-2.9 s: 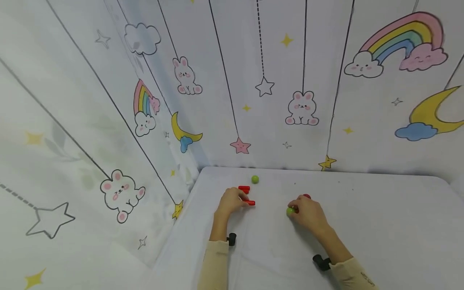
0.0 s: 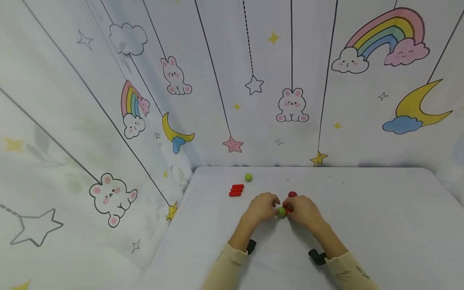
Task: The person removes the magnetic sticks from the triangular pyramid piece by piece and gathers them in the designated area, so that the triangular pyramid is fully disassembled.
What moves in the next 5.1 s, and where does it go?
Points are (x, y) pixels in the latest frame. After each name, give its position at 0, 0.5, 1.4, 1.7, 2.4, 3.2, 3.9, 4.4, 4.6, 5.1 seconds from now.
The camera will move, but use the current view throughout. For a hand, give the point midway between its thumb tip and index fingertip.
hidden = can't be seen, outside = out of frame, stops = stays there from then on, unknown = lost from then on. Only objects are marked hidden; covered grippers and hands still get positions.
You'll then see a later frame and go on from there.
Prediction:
green magnetic ball: (281, 212) (281, 213) (279, 214) (278, 214) (269, 205) (260, 196) (258, 187) (258, 178) stops
left hand: (280, 209) (284, 213) (281, 216) (280, 215) (271, 210) (261, 198) (259, 187) (260, 178) stops

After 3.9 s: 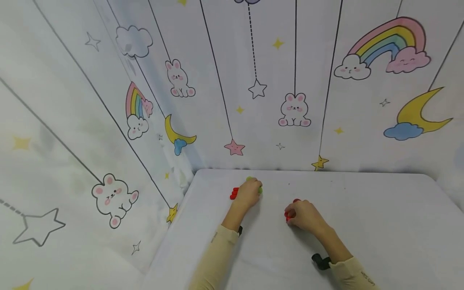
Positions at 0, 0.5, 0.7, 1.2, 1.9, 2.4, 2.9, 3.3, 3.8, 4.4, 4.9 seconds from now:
green magnetic ball: (260, 190) (259, 181) stops
red magnetic stick: (289, 220) (289, 220) (289, 221) (290, 220) (289, 221) (289, 220) (289, 220) (289, 221) (290, 221) (298, 222) (298, 223)
left hand: (260, 190) (261, 181) (261, 179) (263, 178) (262, 179) (259, 179) (255, 179) (267, 192) (288, 213) (299, 225) (298, 228)
right hand: (289, 219) (290, 219) (289, 219) (289, 220) (288, 220) (289, 221) (289, 221) (289, 221) (297, 219) (308, 226) (308, 226)

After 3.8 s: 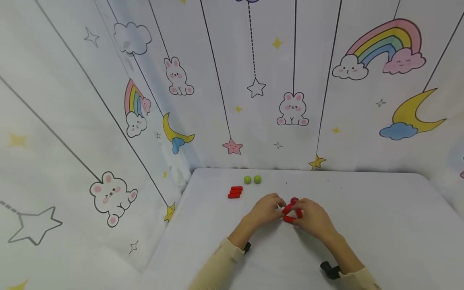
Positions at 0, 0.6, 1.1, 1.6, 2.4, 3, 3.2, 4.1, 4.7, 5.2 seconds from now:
red magnetic stick: (289, 219) (296, 221) (296, 221) (280, 216) (259, 206) (242, 201) (239, 201) (237, 199) stops
red magnetic stick: (288, 209) hidden hidden (290, 209) (290, 209) (290, 209) (290, 209) (290, 209) (287, 213) (284, 225)
dark red magnetic ball: (294, 201) (295, 202) (295, 202) (297, 201) (297, 201) (297, 201) (297, 201) (297, 201) (290, 204) (279, 213)
left hand: (286, 212) (297, 224) (296, 226) (284, 220) (260, 208) (244, 202) (241, 200) (236, 199) (244, 199) (274, 209)
right hand: (295, 217) (306, 224) (306, 225) (308, 224) (309, 224) (309, 224) (309, 224) (309, 225) (308, 224) (304, 222)

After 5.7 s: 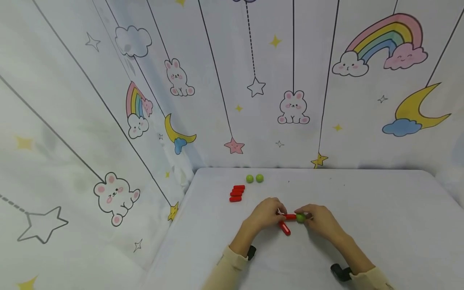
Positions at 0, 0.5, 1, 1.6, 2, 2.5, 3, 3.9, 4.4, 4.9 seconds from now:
green magnetic ball: (301, 217) (299, 216) (310, 213) (302, 203) (295, 195) (284, 184) (279, 181) (271, 178) stops
red magnetic stick: (285, 229) (284, 229) (275, 228) stops
right hand: (304, 218) (298, 218) (310, 215) (302, 204) (295, 196) (285, 186) (280, 181) (272, 178) stops

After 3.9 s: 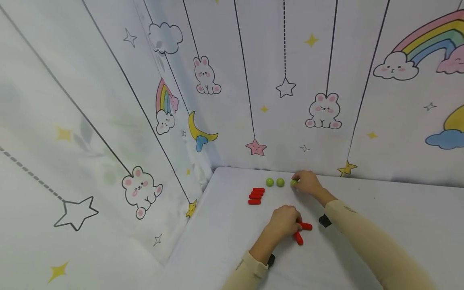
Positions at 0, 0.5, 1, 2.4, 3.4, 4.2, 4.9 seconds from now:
red magnetic stick: (299, 238) (298, 238) (299, 238) (295, 232) (295, 232) (302, 227) (288, 220)
red magnetic stick: (306, 226) (306, 226) (306, 226) (310, 232) (308, 236) (309, 242) (315, 243)
dark red magnetic ball: hidden hidden hidden (301, 220) (304, 223) (311, 229) (318, 230)
left hand: (303, 227) (303, 227) (303, 227) (300, 220) (299, 226) (303, 227) (290, 220)
right hand: (295, 183) (296, 182) (296, 183) (304, 207) (305, 222) (314, 230) (321, 232)

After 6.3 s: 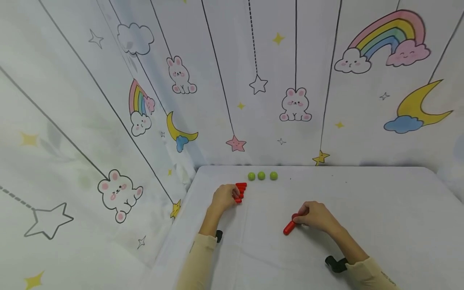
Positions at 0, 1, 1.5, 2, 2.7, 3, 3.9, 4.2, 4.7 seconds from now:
red magnetic stick: (289, 228) (287, 228) (286, 227) (284, 226) (281, 224) (281, 223) (281, 221) (281, 221) (265, 214)
left hand: (237, 200) (236, 200) (242, 197) (254, 203) (274, 216) (279, 218) (280, 221) (278, 222) (262, 216)

